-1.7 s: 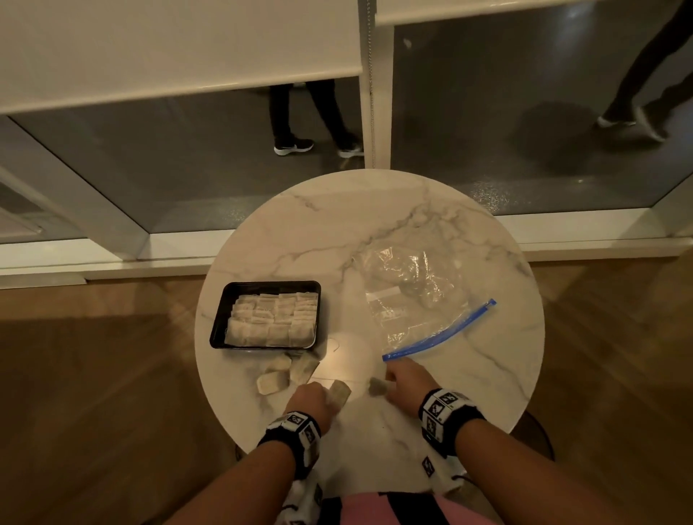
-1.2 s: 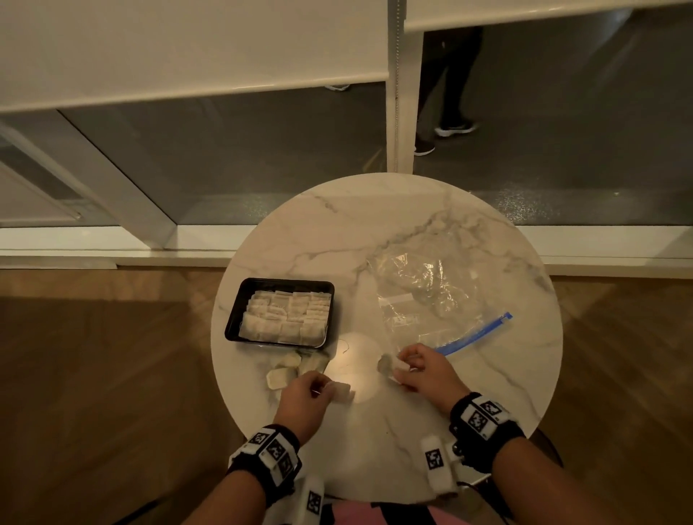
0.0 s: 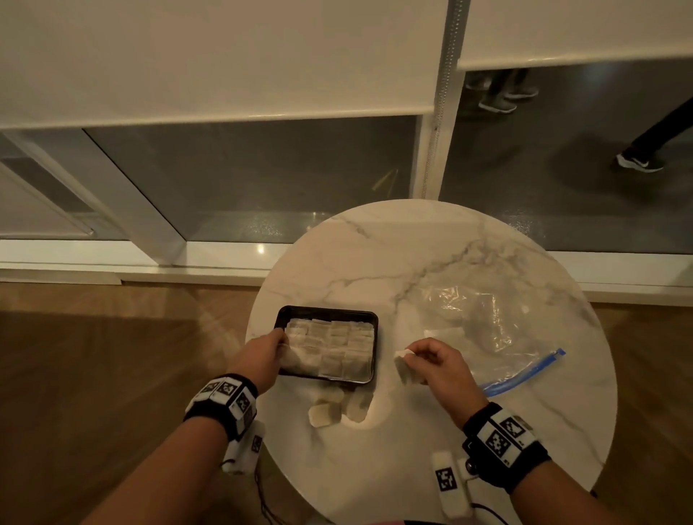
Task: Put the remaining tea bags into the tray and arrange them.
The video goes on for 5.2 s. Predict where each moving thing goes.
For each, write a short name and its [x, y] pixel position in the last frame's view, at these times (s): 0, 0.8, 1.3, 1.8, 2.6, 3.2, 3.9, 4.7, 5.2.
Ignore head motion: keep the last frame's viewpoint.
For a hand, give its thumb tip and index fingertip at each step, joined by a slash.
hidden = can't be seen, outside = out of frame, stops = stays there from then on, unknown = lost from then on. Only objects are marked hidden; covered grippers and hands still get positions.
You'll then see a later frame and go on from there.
white tea bag: [406, 367] [315, 353] [304, 351] [309, 353] stops
white tea bag: [324, 415] [324, 415] [324, 415] [324, 415] [324, 415] [324, 415] [323, 412] [344, 404] [328, 380]
left hand: [276, 347]/[284, 346] [279, 354]/[288, 344] [281, 364]/[279, 366] [279, 377]/[285, 373] [287, 386]/[291, 377] [297, 382]/[294, 379] [324, 421]/[316, 408] [337, 408]/[337, 406] [312, 373]/[312, 372]
right hand: [405, 356]/[405, 356] [314, 341]/[309, 338] [305, 342]/[305, 341] [312, 342]/[311, 342] [302, 350]/[300, 350] [343, 334]/[338, 327] [382, 422]/[384, 415] [350, 406]/[349, 389] [328, 380]/[325, 381]

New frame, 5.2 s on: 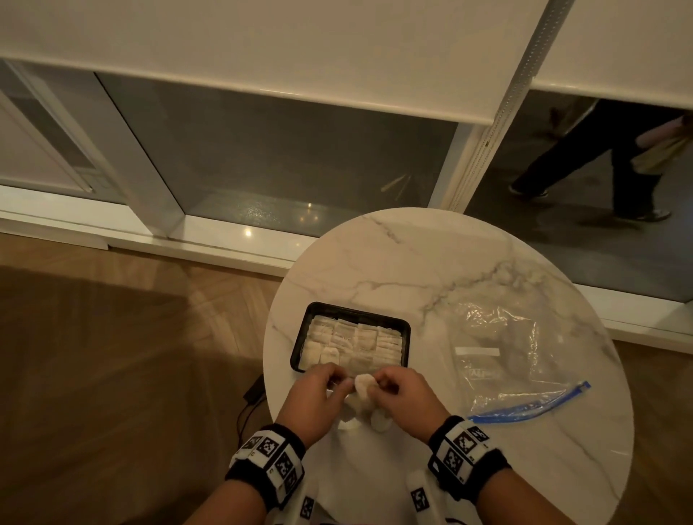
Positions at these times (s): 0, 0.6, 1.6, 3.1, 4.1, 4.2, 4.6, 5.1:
white tea bag: [365, 388] [350, 365] stops
white tea bag: [355, 401] [355, 401] [355, 401] [355, 404] [338, 406] stops
white tea bag: [380, 419] hidden hidden [377, 418] [383, 419] [387, 421] [392, 425] [402, 425]
left hand: [352, 379]/[350, 378] [329, 380]/[326, 372] [334, 387]/[332, 373] [348, 412]/[344, 399] [342, 410]/[322, 409] [343, 408]/[322, 410] [334, 415]/[321, 412] [339, 417]/[335, 415]
right hand: [367, 388]/[365, 389] [354, 367]/[349, 357] [358, 367]/[355, 361] [386, 431]/[371, 414] [383, 429]/[380, 421] [382, 436]/[386, 425] [391, 429]/[396, 432] [406, 431]/[408, 437]

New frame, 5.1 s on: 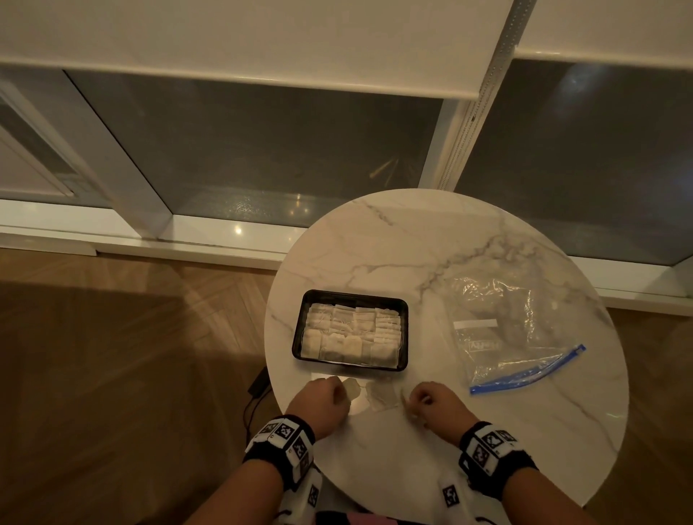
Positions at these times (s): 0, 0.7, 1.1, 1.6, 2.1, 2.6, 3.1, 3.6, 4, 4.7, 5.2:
white tea bag: [348, 389] [334, 375] [315, 345] [372, 341] [376, 348] [362, 331] hidden hidden hidden hidden hidden
white tea bag: [407, 401] [399, 392] [400, 390] [400, 390] [400, 390] [413, 391] [439, 374] [410, 339] [390, 342] [382, 353] [378, 354]
left hand: [345, 398]/[341, 397] [341, 373]/[342, 373] [315, 346]/[318, 349] [371, 339]/[368, 333] [360, 349]/[368, 344] [363, 326]/[361, 328] [346, 387]/[344, 391] [399, 345]/[397, 343] [381, 337]/[383, 334] [380, 344]/[383, 334] [395, 383]/[391, 368]
right hand: [412, 406]/[413, 411] [395, 392]/[395, 397] [375, 397]/[395, 383] [400, 399]/[408, 376] [402, 400]/[407, 375] [403, 394]/[410, 396] [436, 374]/[440, 363] [416, 338]/[415, 336] [399, 331]/[400, 322] [406, 351]/[408, 337] [407, 350]/[408, 339]

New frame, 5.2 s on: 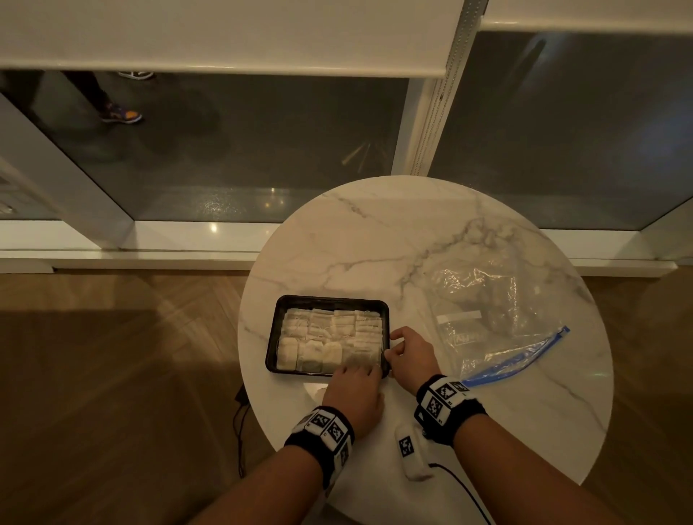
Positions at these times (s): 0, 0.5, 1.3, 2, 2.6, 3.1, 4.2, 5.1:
white tea bag: hidden hidden [330, 403] [327, 398] [351, 373] [354, 362] stops
left hand: [381, 389]/[376, 372] [356, 376]/[360, 370] [336, 402]/[321, 395] [330, 395]/[326, 398] [337, 368]/[340, 368] [337, 379]/[335, 376] [343, 381]/[350, 371] [318, 390]/[319, 386]
right hand: [391, 352]/[391, 340] [391, 351]/[389, 339] [391, 351]/[389, 340] [388, 348]/[391, 334] [348, 376]/[345, 373] [363, 359]/[351, 356] [358, 376]/[364, 382] [359, 373]/[365, 372]

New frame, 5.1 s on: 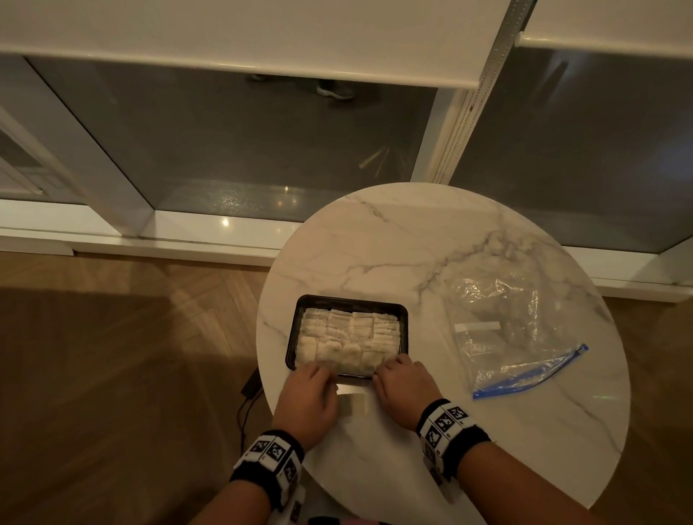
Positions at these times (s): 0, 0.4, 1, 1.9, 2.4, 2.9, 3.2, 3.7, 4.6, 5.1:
white tea bag: [355, 404] [355, 404] [357, 415] [401, 357] [394, 364] [389, 368] [388, 366] [390, 366] hidden hidden
left hand: [335, 388]/[335, 384] [341, 409]/[337, 396] [355, 423]/[346, 409] [385, 382]/[383, 375] [374, 389]/[379, 370] [368, 380]/[372, 375] [370, 382]/[372, 374] [373, 381]/[365, 376] [350, 382]/[339, 374] [352, 387]/[339, 375]
right hand: [376, 374]/[380, 374] [376, 374]/[379, 374] [397, 379]/[390, 366] [399, 356]/[398, 361] [393, 359]/[396, 367] [394, 364]/[386, 361] [398, 361]/[388, 349] [385, 385]/[383, 378] [389, 379]/[381, 373] [379, 386]/[372, 373]

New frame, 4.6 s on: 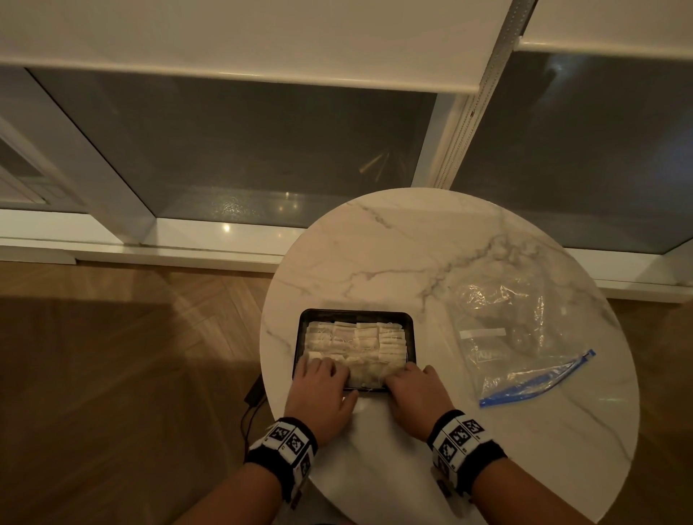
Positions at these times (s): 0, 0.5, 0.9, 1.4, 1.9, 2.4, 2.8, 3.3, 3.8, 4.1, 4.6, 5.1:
black plastic tray: [355, 351] [352, 349] [352, 348] [353, 350] [351, 350] [351, 339] stops
left hand: [356, 392]/[344, 383] [357, 397]/[344, 384] [358, 398]/[344, 383] [349, 389]/[341, 377] [353, 388]/[349, 378] [336, 382]/[342, 372] [342, 378]/[354, 364] [347, 376]/[348, 366] [344, 380]/[340, 353] [335, 357]/[334, 353] [334, 342]/[336, 339] [355, 372]/[355, 366]
right hand: [394, 388]/[387, 382] [384, 395]/[377, 382] [382, 393]/[375, 379] [385, 393]/[379, 381] [380, 395]/[374, 380] [380, 381]/[374, 371] [380, 373]/[378, 367] [379, 377]/[378, 366] [353, 384]/[350, 371] [358, 370]/[349, 364] [351, 345]/[351, 344] [358, 354]/[364, 365]

